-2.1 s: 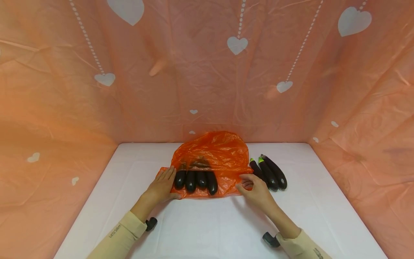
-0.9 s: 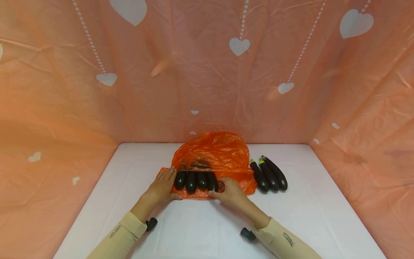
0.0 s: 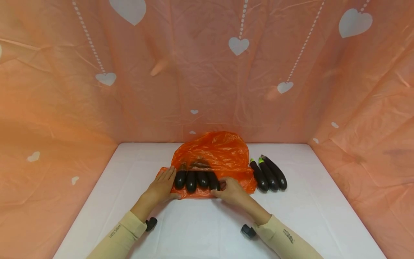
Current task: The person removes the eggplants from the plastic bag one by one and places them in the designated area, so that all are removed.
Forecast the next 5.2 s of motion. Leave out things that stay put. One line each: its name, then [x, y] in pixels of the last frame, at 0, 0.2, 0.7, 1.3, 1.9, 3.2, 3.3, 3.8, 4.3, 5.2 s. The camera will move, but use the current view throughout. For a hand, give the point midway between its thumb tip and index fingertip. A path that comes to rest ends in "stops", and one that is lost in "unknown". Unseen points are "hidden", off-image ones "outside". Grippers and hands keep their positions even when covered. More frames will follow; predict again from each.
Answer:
dark purple eggplant with pale stem: [213, 179] [214, 179] [218, 177] [225, 177] [236, 177] [264, 166] [266, 166] [276, 163] [284, 163] [283, 167]
right hand: [212, 188] [214, 188] [222, 185] [233, 183] [245, 182] [275, 173] [277, 172] [287, 171] [293, 171] [292, 176]

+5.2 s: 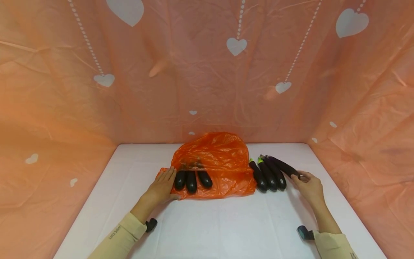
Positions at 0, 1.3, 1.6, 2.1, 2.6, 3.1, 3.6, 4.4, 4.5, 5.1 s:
right hand: [292, 175] [292, 178] [291, 176] [281, 173] [266, 174] [250, 177] [234, 180] [213, 184] [212, 185] [206, 184]

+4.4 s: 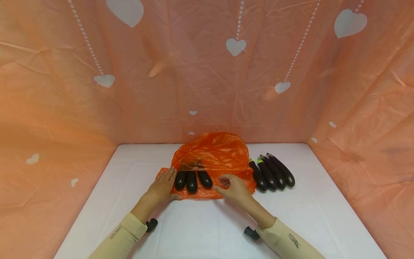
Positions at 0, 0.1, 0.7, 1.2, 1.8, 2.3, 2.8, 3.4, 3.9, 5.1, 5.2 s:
dark eggplant with green stem: [203, 176] [203, 176] [203, 176] [204, 176] [204, 176] [207, 177] [215, 179] [224, 181] [232, 183] [265, 169] [268, 168]
right hand: [213, 184] [212, 184] [206, 184] [204, 184] [204, 186] [210, 185] [220, 184] [231, 187] [240, 190] [273, 177] [275, 176]

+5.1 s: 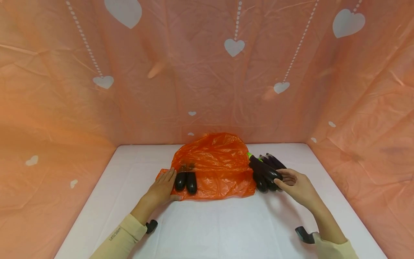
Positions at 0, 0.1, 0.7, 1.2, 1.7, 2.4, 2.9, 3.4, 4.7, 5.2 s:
dark eggplant with green stem: [265, 169] [267, 168] [284, 165] [294, 166] [295, 170] stops
right hand: [273, 178] [275, 177] [289, 174] [298, 175] [302, 178] [300, 181] [303, 180] [299, 173] [248, 179] [229, 183]

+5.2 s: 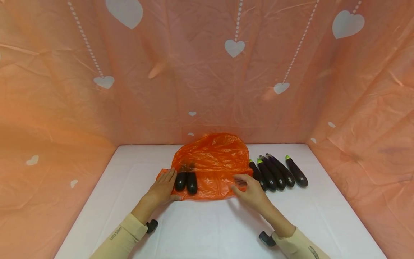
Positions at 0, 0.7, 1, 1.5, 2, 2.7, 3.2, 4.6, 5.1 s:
dark eggplant with green stem: [191, 181] [191, 181] [191, 181] [191, 181] [191, 180] [193, 180] [200, 182] [232, 181] [245, 180]
right hand: [229, 183] [208, 186] [201, 187] [193, 186] [190, 188] [192, 191] [202, 189] [239, 184] [253, 183]

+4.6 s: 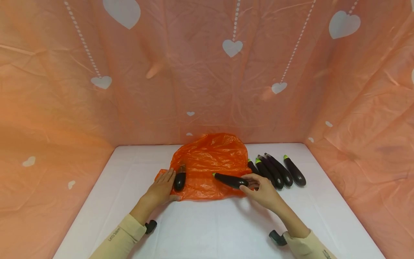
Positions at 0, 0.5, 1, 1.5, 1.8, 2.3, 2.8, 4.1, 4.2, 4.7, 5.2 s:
dark eggplant with green stem: [231, 181] [243, 180] [255, 172] [277, 162] [287, 159] [299, 161] [303, 163] [301, 169] stops
right hand: [238, 184] [251, 183] [265, 177] [284, 168] [294, 165] [305, 167] [309, 170] [308, 177] [307, 177] [310, 175] [302, 172]

